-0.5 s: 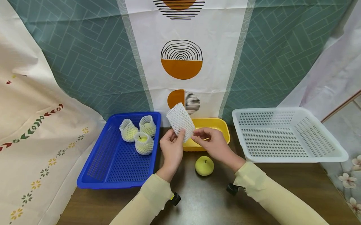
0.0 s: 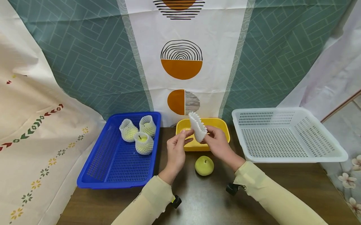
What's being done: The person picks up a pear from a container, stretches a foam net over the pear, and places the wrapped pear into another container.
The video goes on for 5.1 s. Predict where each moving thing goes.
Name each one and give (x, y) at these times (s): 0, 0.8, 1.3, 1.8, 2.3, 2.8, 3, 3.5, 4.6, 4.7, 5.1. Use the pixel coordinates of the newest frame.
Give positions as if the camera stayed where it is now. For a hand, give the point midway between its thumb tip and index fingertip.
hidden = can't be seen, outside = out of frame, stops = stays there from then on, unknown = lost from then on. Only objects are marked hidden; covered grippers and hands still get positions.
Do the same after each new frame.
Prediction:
white foam net sleeve: (198, 128) (192, 135) (192, 136) (190, 146) (194, 143) (202, 151) (203, 155) stops
left hand: (188, 131) (192, 135) (190, 134) (193, 138) (191, 138) (196, 146) (198, 150) (197, 155) (191, 158) (191, 157) (188, 153)
right hand: (197, 131) (195, 132) (195, 134) (197, 138) (198, 143) (203, 151) (206, 156) (209, 160) (208, 160) (208, 159) (210, 153)

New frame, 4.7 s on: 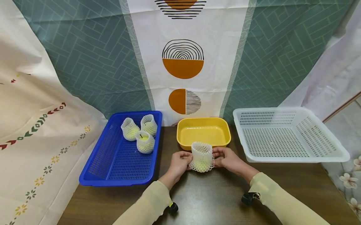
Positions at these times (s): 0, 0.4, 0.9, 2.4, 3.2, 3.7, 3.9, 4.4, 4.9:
white foam net sleeve: (201, 157) (203, 156) (203, 157) (202, 157) (202, 158) (202, 152) (201, 142) (202, 139) (201, 137)
yellow-green pear: (202, 163) (202, 163) (202, 163) (202, 163) (202, 162) (202, 157) (202, 148) (202, 144) (202, 142)
left hand: (192, 156) (189, 152) (192, 158) (199, 160) (200, 165) (199, 158) (197, 149) (191, 140) (190, 141)
right hand: (209, 158) (211, 152) (209, 158) (201, 160) (200, 166) (200, 158) (201, 149) (201, 144) (200, 143)

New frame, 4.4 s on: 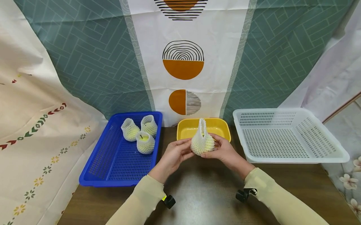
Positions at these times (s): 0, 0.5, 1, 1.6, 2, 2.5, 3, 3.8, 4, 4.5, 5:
white foam net sleeve: (202, 139) (201, 138) (198, 137) (197, 135) (197, 136) (197, 135) (196, 136) (199, 133) (200, 130) (194, 127) (196, 126)
yellow-green pear: (202, 144) (202, 143) (200, 142) (198, 139) (198, 139) (199, 138) (197, 139) (199, 137) (200, 134) (195, 131) (197, 130)
left hand: (191, 141) (190, 142) (190, 144) (188, 141) (189, 140) (189, 140) (189, 140) (188, 137) (189, 134) (190, 131) (190, 131)
right hand: (201, 144) (201, 144) (200, 144) (205, 134) (204, 133) (205, 134) (206, 131) (199, 137) (200, 135) (201, 132) (202, 130)

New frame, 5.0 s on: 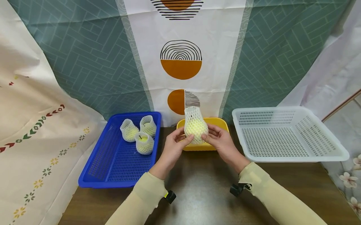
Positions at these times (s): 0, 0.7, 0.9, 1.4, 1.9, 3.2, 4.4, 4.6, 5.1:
white foam net sleeve: (195, 126) (191, 128) (188, 128) (180, 132) (163, 132) (120, 129) (120, 132) (121, 134) (125, 140)
yellow-green pear: (196, 130) (194, 132) (192, 132) (184, 135) (167, 135) (125, 131) (123, 135) (124, 137) (126, 143)
left hand: (189, 131) (191, 133) (191, 132) (183, 132) (164, 132) (122, 130) (120, 135) (121, 136) (124, 141)
right hand: (201, 130) (196, 133) (193, 134) (185, 138) (174, 139) (149, 153) stops

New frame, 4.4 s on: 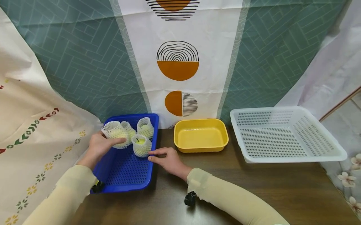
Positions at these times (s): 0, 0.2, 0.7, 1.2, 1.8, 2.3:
white foam net sleeve: (117, 135) (118, 137) (122, 143) (122, 148) stops
yellow-green pear: (120, 137) (120, 139) (123, 146) (124, 149) stops
left hand: (116, 138) (117, 138) (121, 143) (122, 149) (124, 150) (120, 146)

